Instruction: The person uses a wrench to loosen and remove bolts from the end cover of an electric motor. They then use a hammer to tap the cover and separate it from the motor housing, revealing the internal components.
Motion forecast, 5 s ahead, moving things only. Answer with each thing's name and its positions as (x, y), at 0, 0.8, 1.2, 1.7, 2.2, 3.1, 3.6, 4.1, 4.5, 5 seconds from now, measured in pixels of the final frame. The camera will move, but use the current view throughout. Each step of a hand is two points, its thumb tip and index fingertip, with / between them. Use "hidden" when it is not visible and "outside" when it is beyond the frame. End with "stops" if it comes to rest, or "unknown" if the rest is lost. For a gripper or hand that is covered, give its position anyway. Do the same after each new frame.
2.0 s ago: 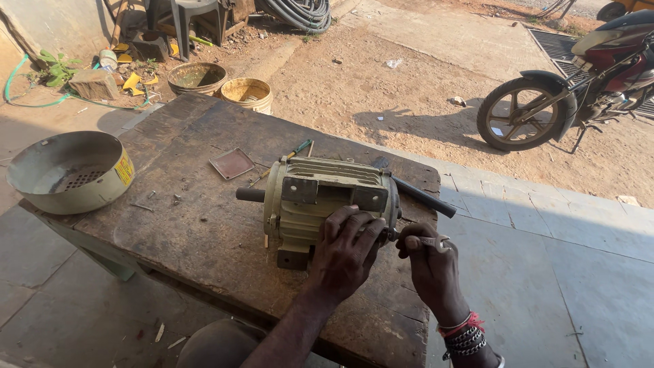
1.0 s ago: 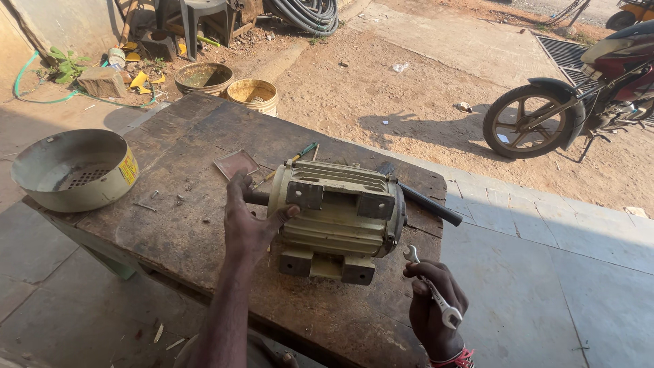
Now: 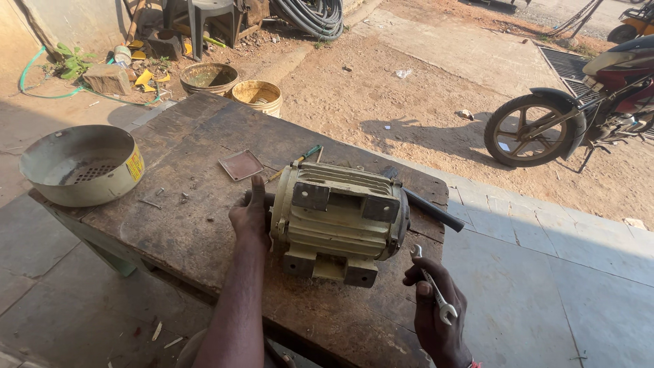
silver open-ended wrench: (432, 285) (415, 276) (426, 285) (397, 284) (405, 278) (404, 274) (409, 276) (422, 253) (404, 282) (423, 254)
left hand: (261, 176)/(262, 193) (266, 195)/(261, 192) stops
right hand: (422, 278)/(417, 262) (395, 264)/(392, 259) (413, 272)/(410, 257) (382, 282)/(390, 257) (394, 294)/(403, 278) (396, 278)/(404, 271) (400, 282)/(408, 278) (417, 255)/(418, 257) (390, 289)/(400, 284) (419, 254)/(419, 253)

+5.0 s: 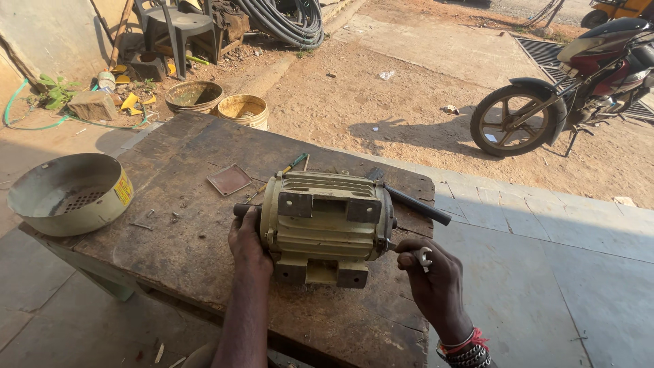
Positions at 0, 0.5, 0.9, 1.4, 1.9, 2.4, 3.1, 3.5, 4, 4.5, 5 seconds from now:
silver open-ended wrench: (409, 252) (392, 281) (417, 275) (401, 266) (393, 281) (400, 267) (402, 291) (392, 287) (395, 267) (398, 254) (389, 275)
left hand: (251, 209)/(250, 206) (250, 210)/(249, 208) (251, 209)/(249, 207) (251, 208)/(245, 209) (241, 199)/(214, 193) (369, 233)/(343, 194) (357, 227)/(341, 191) (359, 229)/(343, 192) (362, 228)/(344, 188) (354, 230)/(341, 196) (346, 227)/(330, 196)
right hand: (405, 253)/(405, 251) (377, 291)/(384, 283) (402, 268)/(407, 266) (386, 267)/(389, 262) (381, 283)/(385, 276) (388, 269)/(391, 264) (395, 300)/(396, 285) (383, 297)/(384, 280) (392, 264)/(387, 258) (398, 236)/(392, 242) (390, 272)/(387, 268)

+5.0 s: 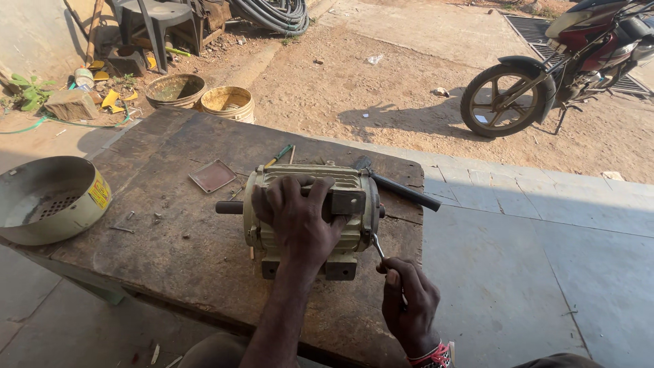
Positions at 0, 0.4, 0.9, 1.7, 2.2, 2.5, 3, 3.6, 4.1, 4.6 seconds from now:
pale green electric motor: (312, 215) (276, 216) (306, 220) (327, 215) stops
silver open-ended wrench: (388, 268) (325, 271) (390, 284) (393, 280) (386, 279) (385, 280) (400, 262) (394, 281) (386, 279) (386, 278)
left hand: (344, 218)/(327, 187) (297, 233)/(282, 199) (338, 230)/(323, 197) (362, 219)/(344, 182) (359, 221)/(339, 180) (356, 222)/(338, 185) (356, 221)/(344, 189) (357, 222)/(342, 186) (354, 220)/(343, 189) (353, 220)/(345, 192)
right hand: (389, 265)/(385, 261) (323, 279)/(327, 277) (382, 287)/(387, 275) (383, 282)/(392, 267) (363, 286)/(380, 264) (369, 281)/(380, 264) (392, 253)/(390, 266) (381, 281)/(385, 270) (364, 285)/(379, 268) (374, 275)/(384, 284)

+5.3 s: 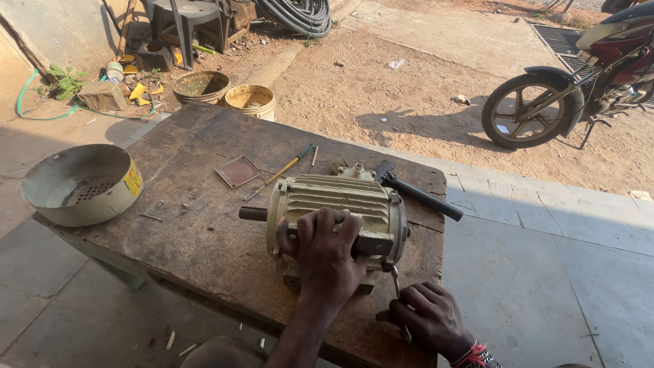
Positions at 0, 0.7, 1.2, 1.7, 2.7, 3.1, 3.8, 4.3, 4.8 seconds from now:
pale green electric motor: (336, 225) (332, 231) (334, 227) (334, 224) (329, 224) (326, 220) (321, 210) (318, 214) (329, 250)
silver open-ended wrench: (400, 300) (436, 214) (419, 202) (409, 174) hidden hidden hidden hidden hidden
left hand: (365, 254)/(359, 230) (398, 215)/(372, 181) (388, 224)/(371, 185) (366, 220)/(366, 193) (273, 205)/(259, 192) (273, 210)/(264, 187) (382, 162)/(364, 156) (363, 181)/(348, 183) (379, 181)/(368, 179)
right hand: (390, 316)/(398, 307) (439, 205)/(427, 211) (416, 189)/(417, 203) (414, 164)/(400, 163) (391, 208)/(393, 188) (387, 208)/(392, 185) (373, 188)/(386, 173) (378, 193)/(386, 175) (404, 265)/(414, 232)

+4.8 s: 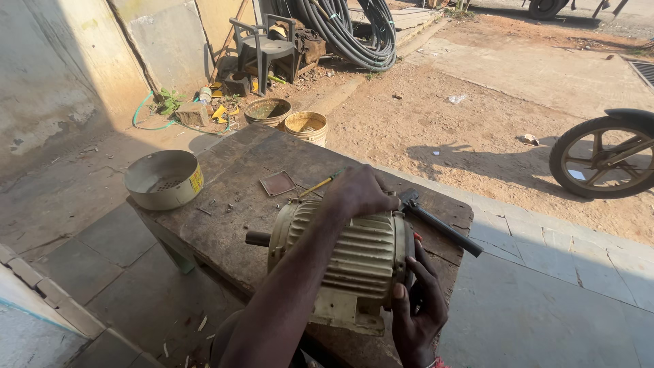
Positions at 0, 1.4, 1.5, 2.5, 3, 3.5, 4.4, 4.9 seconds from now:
pale green electric motor: (339, 258) (333, 241) (334, 240) (339, 239) (337, 241) stops
silver open-ended wrench: hidden (413, 309) (420, 315) (413, 232) (404, 222) (400, 197) (401, 199) (408, 192)
left hand: (393, 206)/(385, 204) (388, 227)/(390, 206) (388, 230)/(397, 205) (402, 186)/(376, 203) (396, 187)/(377, 205) (388, 189)/(376, 205) (390, 195)/(379, 212) (392, 195)/(378, 206)
right hand: (398, 279)/(413, 253) (396, 291)/(407, 289) (409, 291)/(406, 306) (417, 213)/(407, 227) (410, 199)/(411, 224) (405, 179)/(404, 201) (407, 158)/(405, 184) (411, 154)/(412, 169)

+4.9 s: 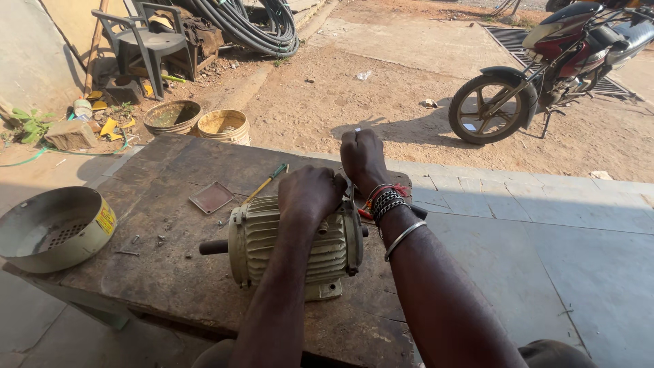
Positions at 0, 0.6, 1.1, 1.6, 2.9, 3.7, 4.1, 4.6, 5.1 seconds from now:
pale green electric motor: (294, 242) (303, 251) (295, 271) (301, 288) (292, 286) stops
silver open-ended wrench: (354, 172) (368, 237) (384, 227) (407, 214) (404, 228) (407, 211) (382, 208) (405, 235) (375, 216)
left hand: (342, 178)/(330, 192) (365, 199)/(337, 187) (370, 308)/(337, 246) (364, 317)/(343, 289) (357, 311)/(344, 307) (361, 312)/(344, 305) (362, 313)/(346, 302) (364, 317)/(349, 308) (358, 309)/(345, 304)
right hand: (350, 133)/(352, 148) (357, 226)/(361, 209) (379, 283)/(374, 259) (423, 204)/(414, 212) (423, 217)/(427, 215) (410, 193)/(420, 179) (381, 194)/(377, 187) (411, 224)/(423, 211) (368, 196)/(358, 196)

